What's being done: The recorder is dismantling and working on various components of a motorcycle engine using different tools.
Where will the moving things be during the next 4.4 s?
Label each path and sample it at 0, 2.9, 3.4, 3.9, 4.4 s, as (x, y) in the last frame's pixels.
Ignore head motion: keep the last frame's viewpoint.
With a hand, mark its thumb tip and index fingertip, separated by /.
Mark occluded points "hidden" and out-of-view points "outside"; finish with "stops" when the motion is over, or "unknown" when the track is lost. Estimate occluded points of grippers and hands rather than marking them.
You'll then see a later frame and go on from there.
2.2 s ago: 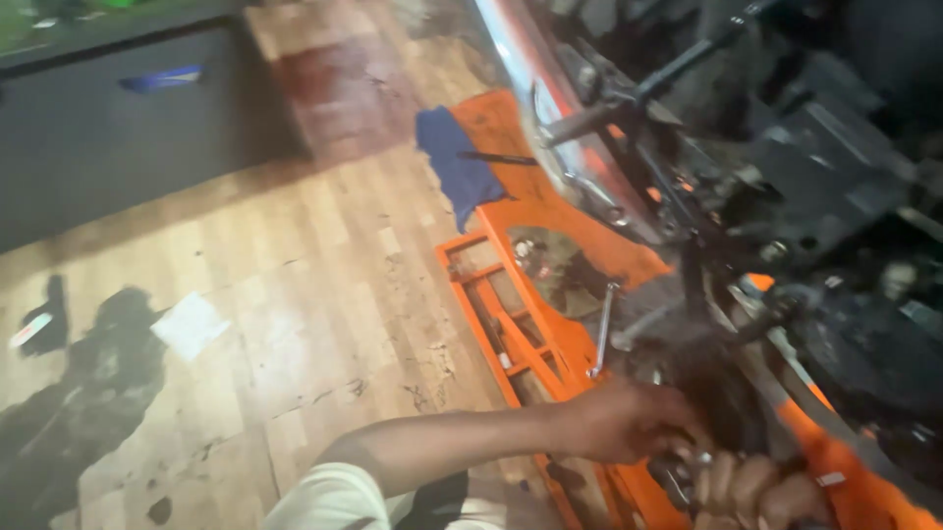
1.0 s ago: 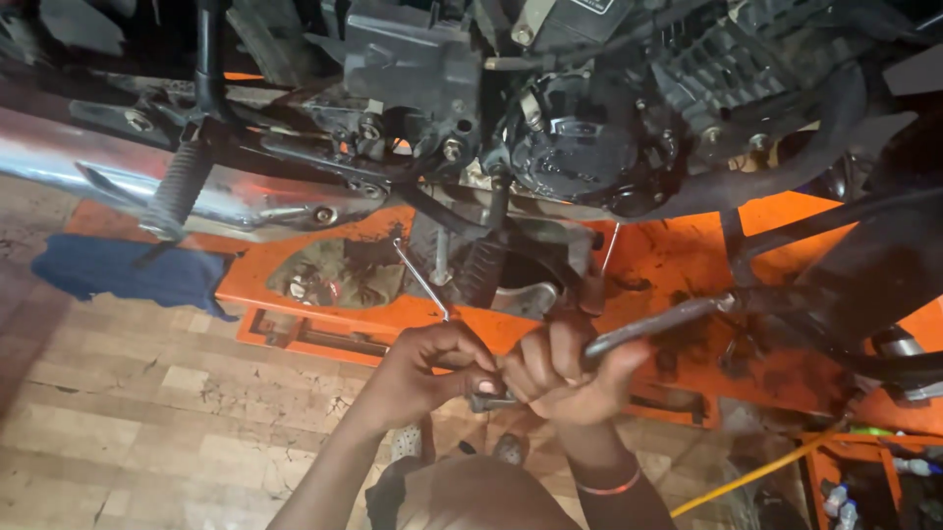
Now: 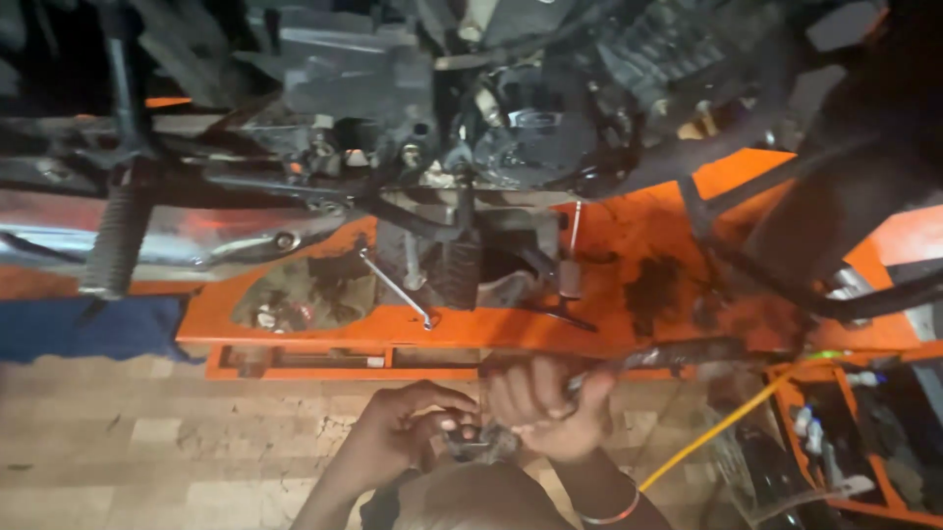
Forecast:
left hand: (445, 426)/(466, 408) (499, 422)/(500, 412) (595, 390)/(600, 382) (656, 392)/(647, 346) (823, 69)/(830, 21)
right hand: (612, 385)/(556, 416) (614, 282)/(625, 291) (573, 387)/(583, 389) (612, 405)/(622, 407) (788, 49)/(846, 15)

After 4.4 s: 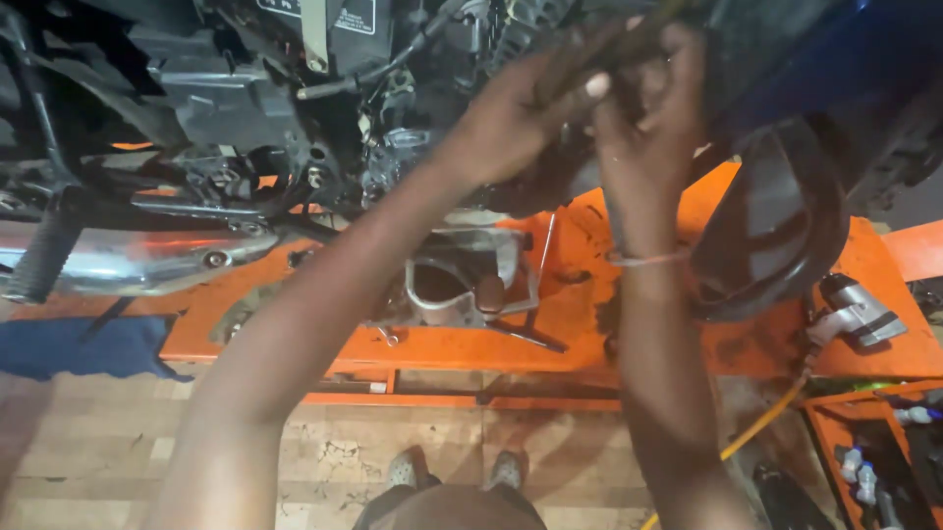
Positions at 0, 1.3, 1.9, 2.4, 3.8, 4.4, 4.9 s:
rusty pliers: (604, 56) (579, 78) (597, 82) hidden (584, 133) (565, 115) (565, 96)
left hand: (598, 100)/(606, 52) (594, 118)/(552, 66) (564, 135)/(586, 88) (594, 125)/(598, 61) (499, 159)/(515, 131) (551, 138)/(572, 118) (553, 133)/(567, 114)
right hand: (599, 80)/(639, 43) (577, 72)/(590, 21) (561, 68)/outside (590, 38)/(635, 20) (619, 120)/(589, 79) (613, 100)/(596, 37) (624, 56)/(588, 40)

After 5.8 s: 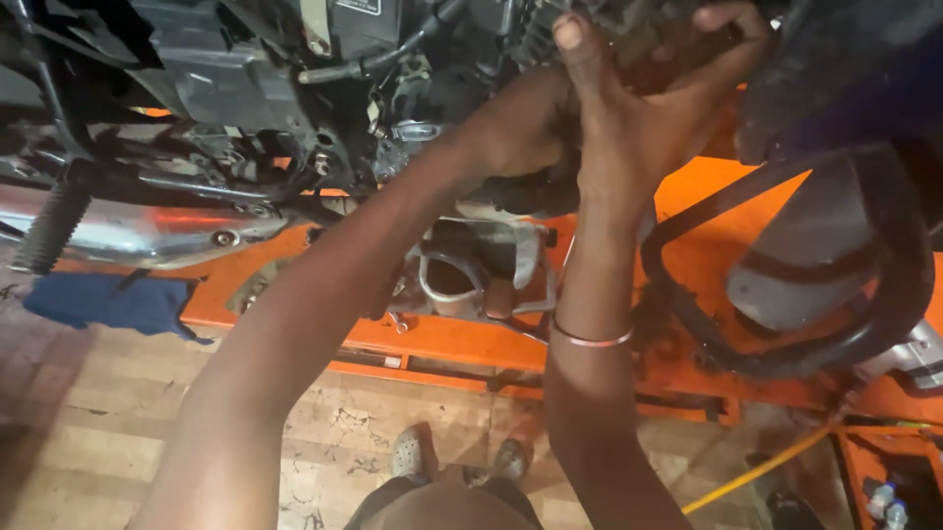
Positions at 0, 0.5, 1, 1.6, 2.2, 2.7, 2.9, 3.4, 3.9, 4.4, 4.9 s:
rusty pliers: (648, 66) (625, 97) (618, 108) (650, 71) (605, 77) (593, 85) (605, 85) (647, 83) (594, 78) (588, 76) (658, 62)
left hand: (569, 143)/(606, 107) (584, 164)/(623, 92) (592, 144)/(602, 66) (602, 127)/(625, 75) (599, 147)/(605, 90) (578, 151)/(589, 127) (574, 140)/(585, 126) (579, 142)/(601, 81) (574, 144)/(583, 87) (581, 137)/(597, 88) (558, 141)/(595, 110)
right hand: (568, 27)/(696, 4) (612, 105)/(693, 36) (685, 71)/(642, 52) (621, 60)/(701, 25) (660, 21)/outside (643, 44)/(611, 0) (653, 43)/(623, 11) (604, 64)/(693, 33) (630, 53)/outside (606, 5)/outside (588, 15)/(695, 0)

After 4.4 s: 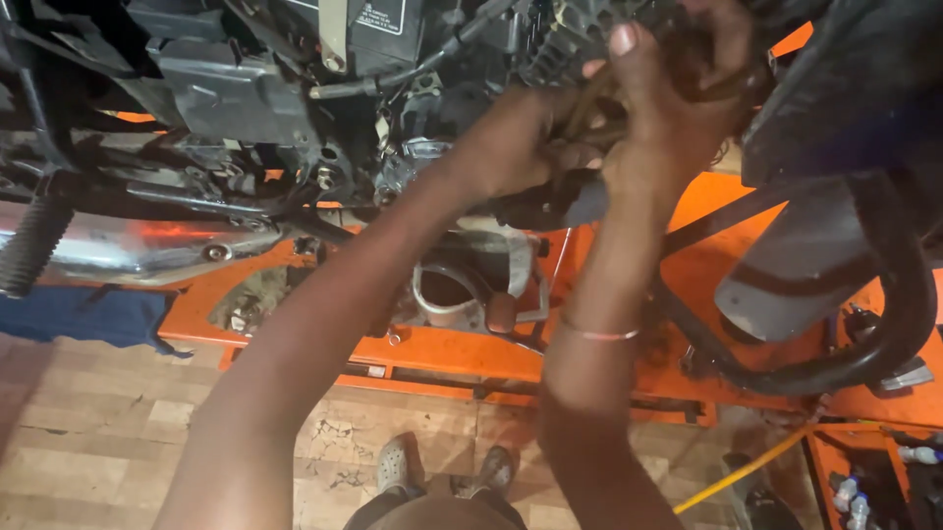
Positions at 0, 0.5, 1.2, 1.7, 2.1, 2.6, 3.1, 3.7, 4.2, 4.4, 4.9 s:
rusty pliers: (604, 106) (672, 96) (630, 122) (625, 118) (641, 123) (547, 276) hidden hidden hidden hidden hidden
black oil dipstick: hidden hidden hidden hidden hidden hidden hidden (394, 253) (432, 321) (421, 336) (428, 341)
left hand: (592, 162)/(609, 116) (568, 165)/(605, 137) (587, 173)/(596, 139) (586, 172)/(604, 148) (596, 176)/(615, 138) (534, 191)/(549, 180) (569, 181)/(588, 146) (399, 263)/(382, 231) (406, 343)/(389, 320) (394, 364)/(373, 337) (417, 374)/(412, 355)
right hand: (629, 43)/(686, 1) (610, 51)/(714, 44) (709, 67)/(695, 32) (671, 84)/(694, 60) (662, 116)/outside (549, 292)/(558, 298) (569, 403)/(561, 384) (538, 353)/(539, 332) (488, 337)/(512, 309) (447, 368)/(471, 370) (414, 389)/(427, 363)

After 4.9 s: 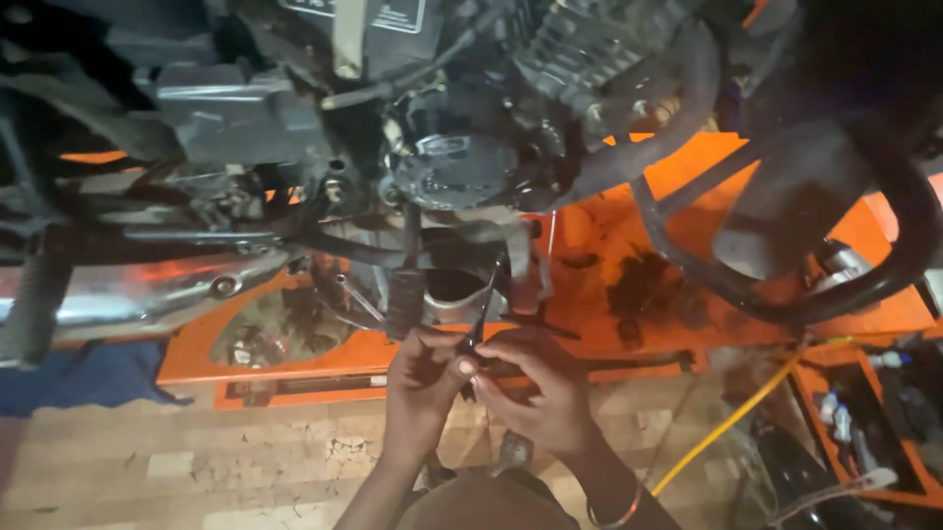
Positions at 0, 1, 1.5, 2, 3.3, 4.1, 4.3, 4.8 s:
black oil dipstick: (477, 327) (606, 328) (615, 322) (606, 325) (567, 346) (574, 344) (581, 343) (569, 345)
left hand: (470, 361)/(459, 345) (597, 361)/(592, 340) (588, 361)/(596, 338) (569, 373)/(592, 342) (538, 386)/(532, 369) (554, 394)/(548, 371) (556, 396)/(556, 373) (535, 378)/(544, 367)
right hand: (476, 375)/(487, 346) (613, 370)/(620, 342) (616, 368)/(629, 347) (601, 374)/(618, 354) (562, 392)/(583, 377) (587, 387)/(593, 383) (585, 393)/(596, 386) (570, 381)/(590, 374)

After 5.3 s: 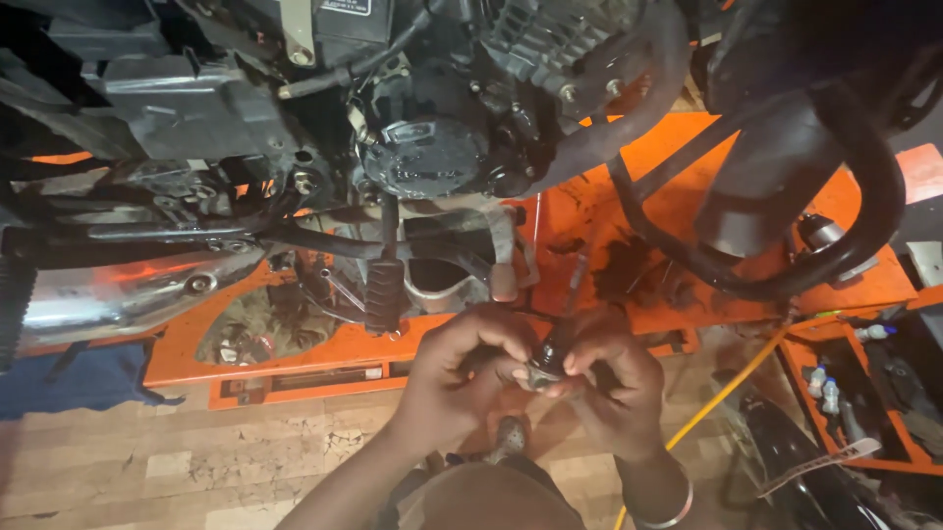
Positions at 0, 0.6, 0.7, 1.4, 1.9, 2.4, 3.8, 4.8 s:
black oil dipstick: (554, 342) (528, 335) (548, 338) (577, 300) (520, 150) (569, 142) (534, 141) (520, 144)
left hand: (520, 368)/(524, 354) (525, 367)/(519, 352) (534, 375)/(532, 359) (448, 427)/(451, 418) (428, 419)/(432, 415) (414, 423)/(420, 421) (392, 436)/(400, 433) (397, 442)/(404, 441)
right hand: (552, 372)/(572, 366) (532, 379)/(542, 350) (546, 378)/(549, 354) (573, 295)/(579, 289) (516, 155)/(523, 142) (572, 148)/(569, 145) (532, 153)/(536, 146) (515, 160)/(523, 147)

